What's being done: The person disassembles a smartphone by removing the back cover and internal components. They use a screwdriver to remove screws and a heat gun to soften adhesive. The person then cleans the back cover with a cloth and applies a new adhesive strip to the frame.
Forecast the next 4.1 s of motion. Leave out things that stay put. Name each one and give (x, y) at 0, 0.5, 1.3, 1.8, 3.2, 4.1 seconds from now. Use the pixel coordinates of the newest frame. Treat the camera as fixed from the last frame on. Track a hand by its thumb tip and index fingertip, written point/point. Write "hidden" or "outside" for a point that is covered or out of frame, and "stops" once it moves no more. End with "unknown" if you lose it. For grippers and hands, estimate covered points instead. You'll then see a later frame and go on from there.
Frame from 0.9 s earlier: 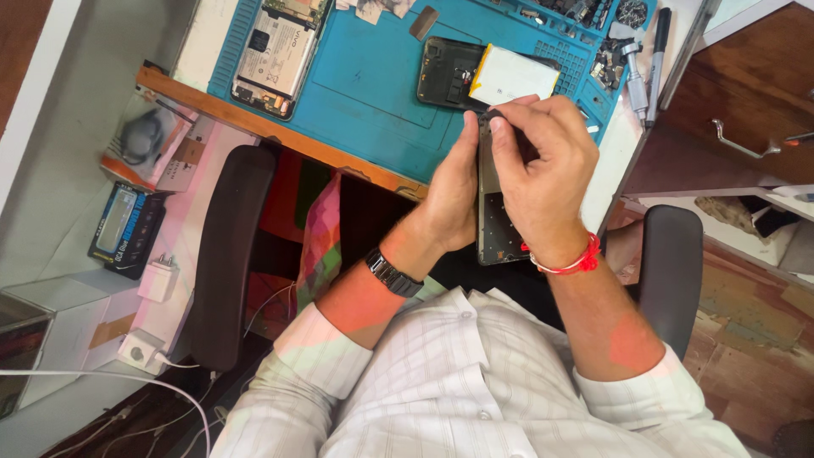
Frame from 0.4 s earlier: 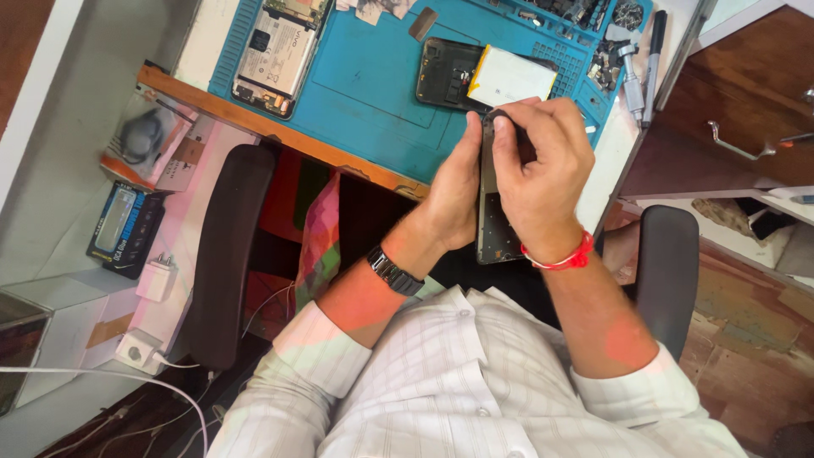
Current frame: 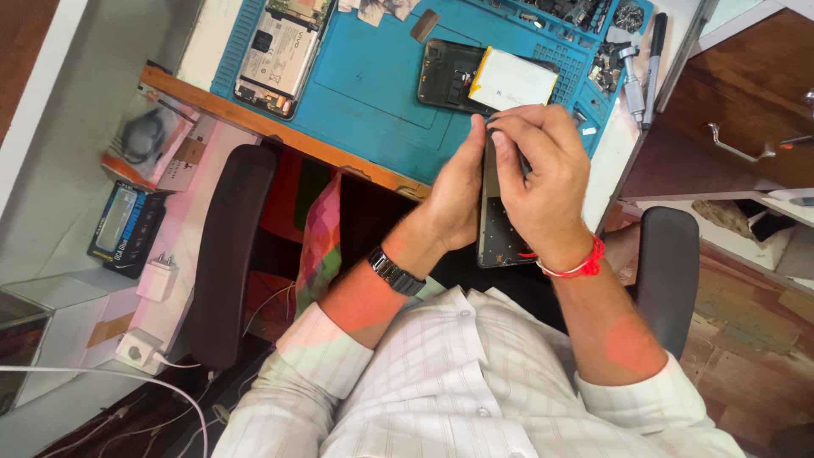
right hand: (500, 135)/(499, 125) (496, 151)/(494, 145) (496, 149)/(495, 141) (492, 154)/(491, 144) (506, 128)/(510, 119) (508, 126)/(514, 117)

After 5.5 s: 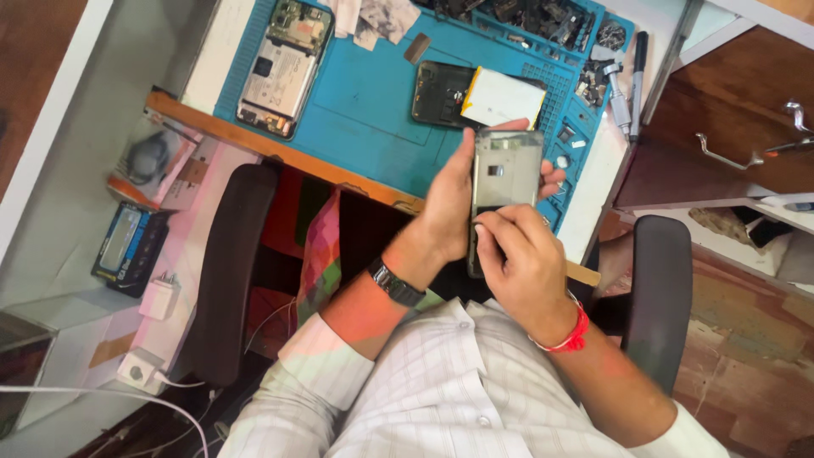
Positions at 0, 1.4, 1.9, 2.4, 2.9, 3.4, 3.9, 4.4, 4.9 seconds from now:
left hand: (463, 126)/(526, 120) (460, 116)/(523, 111) (459, 116)/(521, 108) (457, 118)/(518, 111) (462, 120)/(522, 113) (460, 117)/(521, 112) (459, 122)/(508, 126) (460, 123)/(514, 126) (462, 121)/(524, 120)
right hand: (478, 217)/(478, 208) (478, 246)/(479, 237) (480, 247)/(481, 239) (482, 255)/(484, 247) (485, 208)/(486, 202) (475, 195)/(480, 188) (483, 125)/(486, 116) (486, 140)/(484, 127) (483, 171)/(481, 161)

